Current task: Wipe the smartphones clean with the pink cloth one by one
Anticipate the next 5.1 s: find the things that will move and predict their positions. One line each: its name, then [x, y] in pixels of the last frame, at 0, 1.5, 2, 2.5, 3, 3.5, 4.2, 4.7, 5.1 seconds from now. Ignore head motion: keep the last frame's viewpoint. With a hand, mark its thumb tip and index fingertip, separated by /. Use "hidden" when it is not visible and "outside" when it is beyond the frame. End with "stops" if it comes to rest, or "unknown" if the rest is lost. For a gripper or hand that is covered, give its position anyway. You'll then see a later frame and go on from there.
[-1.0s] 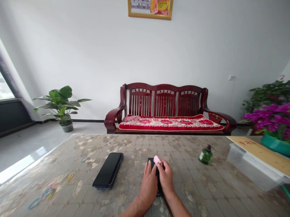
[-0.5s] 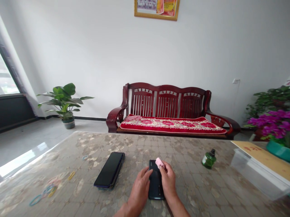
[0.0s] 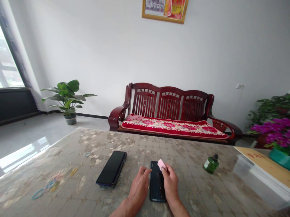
pink cloth: [161, 164] [158, 167] [158, 167] [156, 168] [154, 169] [153, 169] [160, 163] [159, 162] [160, 169]
left hand: [145, 180]/[153, 172] [151, 185]/[154, 188] [156, 191]/[158, 188] [161, 206]/[159, 189] [161, 203]/[159, 183] [161, 202]/[159, 182] [160, 201]/[158, 182] stops
right hand: [163, 167]/[162, 163] [161, 168]/[155, 168] [162, 169]/[156, 170] [160, 168]/[154, 171] [157, 168]/[153, 172] [156, 167]/[152, 171] [164, 164]/[159, 166] [163, 163]/[158, 165] [164, 169]/[158, 171]

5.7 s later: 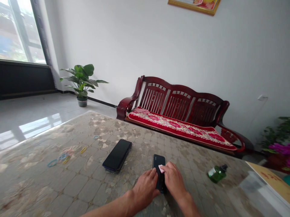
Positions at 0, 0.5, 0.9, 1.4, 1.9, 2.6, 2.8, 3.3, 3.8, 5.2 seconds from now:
pink cloth: [161, 168] [159, 168] [158, 164] [156, 165] [156, 162] [150, 159] [150, 159] [153, 157] [158, 157] [167, 153]
dark blue smartphone: [160, 174] [159, 173] [159, 173] [158, 172] [158, 171] [153, 167] [154, 167] [154, 168] [154, 167] [158, 170]
left hand: [159, 192]/[160, 176] [159, 192]/[159, 174] [159, 192]/[158, 174] [159, 191]/[158, 174] [149, 177]/[155, 177] [147, 178]/[155, 176] [146, 176]/[154, 170] [145, 174]/[154, 164] [145, 167]/[150, 159] [141, 165]/[143, 166]
right hand: [166, 169]/[159, 169] [164, 168]/[158, 170] [162, 165]/[156, 166] [161, 165]/[154, 166] [161, 164]/[152, 162] [153, 160]/[146, 159] [154, 160]/[147, 158] [155, 159]/[150, 155] [160, 159]/[156, 155] [168, 156]/[165, 153]

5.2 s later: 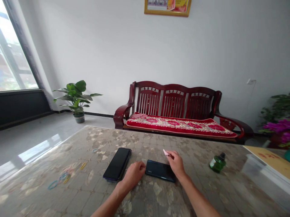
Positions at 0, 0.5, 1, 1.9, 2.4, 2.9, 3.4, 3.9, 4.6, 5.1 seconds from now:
pink cloth: [166, 153] [156, 165] [157, 163] [158, 163] [156, 167] [154, 166] [167, 164] [172, 170] [164, 176] [161, 172]
left hand: [143, 169]/[145, 169] [146, 178]/[152, 168] [142, 174]/[150, 165] [146, 170]/[148, 168] [153, 179]/[153, 165] [153, 180]/[152, 167] [153, 179]/[152, 167] stops
right hand: [167, 155]/[164, 152] [161, 165]/[155, 165] [162, 165]/[156, 162] [163, 165]/[156, 161] [159, 168]/[155, 169] [157, 167]/[154, 170] [171, 165]/[166, 166] [175, 172]/[170, 170] [169, 177]/[163, 176] [166, 172]/[160, 172]

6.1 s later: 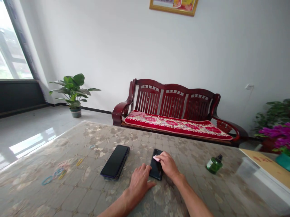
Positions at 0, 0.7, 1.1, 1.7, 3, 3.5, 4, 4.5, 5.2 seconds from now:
pink cloth: [156, 158] [160, 158] [160, 171] [155, 160] [160, 156] [161, 156] [160, 169] [158, 175] [157, 167]
left hand: [152, 183]/[151, 171] [154, 175]/[155, 179] [154, 176]/[155, 180] [153, 175]/[154, 179] stops
right hand: [162, 159]/[155, 157] [164, 161]/[158, 160] [164, 171]/[158, 173] [159, 161]/[154, 162] [164, 158]/[159, 157] [164, 157]/[160, 156] [165, 171]/[158, 170] [163, 174]/[158, 179] [161, 167]/[156, 170]

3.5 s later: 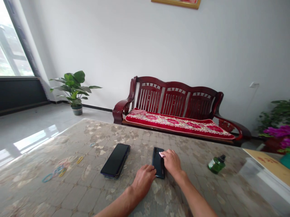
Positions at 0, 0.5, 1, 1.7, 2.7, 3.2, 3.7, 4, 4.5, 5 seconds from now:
pink cloth: [162, 154] [161, 168] [159, 174] [158, 165] [165, 162] [169, 160] [170, 159] [167, 158] [168, 165] [168, 163]
left hand: [154, 175]/[155, 177] [153, 173]/[155, 177] [154, 174]/[155, 177] [154, 174]/[155, 176] [156, 178]/[158, 173] [152, 175]/[162, 156] [147, 175]/[150, 157] [145, 171]/[150, 159] [147, 172]/[148, 161] [148, 172]/[148, 162]
right hand: [165, 156]/[161, 154] [166, 170]/[159, 169] [164, 173]/[158, 177] [161, 166]/[157, 169] [167, 165]/[164, 162] [170, 163]/[168, 159] [172, 161]/[169, 159] [169, 160]/[165, 160] [171, 168]/[165, 165] [172, 166]/[167, 163]

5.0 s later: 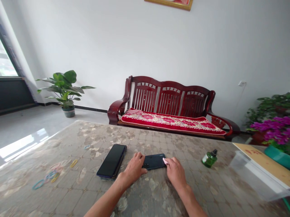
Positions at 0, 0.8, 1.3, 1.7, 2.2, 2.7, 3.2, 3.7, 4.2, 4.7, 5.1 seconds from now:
pink cloth: [165, 161] [159, 161] [155, 161] [156, 158] [157, 159] [155, 150] [153, 151] [153, 154] [154, 164] [159, 167] [159, 161]
left hand: [145, 171]/[145, 161] [146, 171]/[144, 160] [149, 175]/[144, 163] [148, 174]/[147, 168] [151, 177]/[151, 171] [151, 178]/[152, 177] [152, 178]/[152, 178] [152, 179]/[152, 181] [153, 177]/[154, 177] [152, 179]/[153, 180] [154, 178]/[153, 178]
right hand: [169, 163]/[163, 161] [163, 163]/[159, 162] [158, 161]/[155, 161] [160, 160]/[156, 159] [161, 159]/[157, 160] [158, 151]/[155, 152] [156, 151]/[153, 153] [156, 154]/[151, 155] [159, 163]/[153, 165] [164, 167]/[156, 167] [163, 163]/[157, 163]

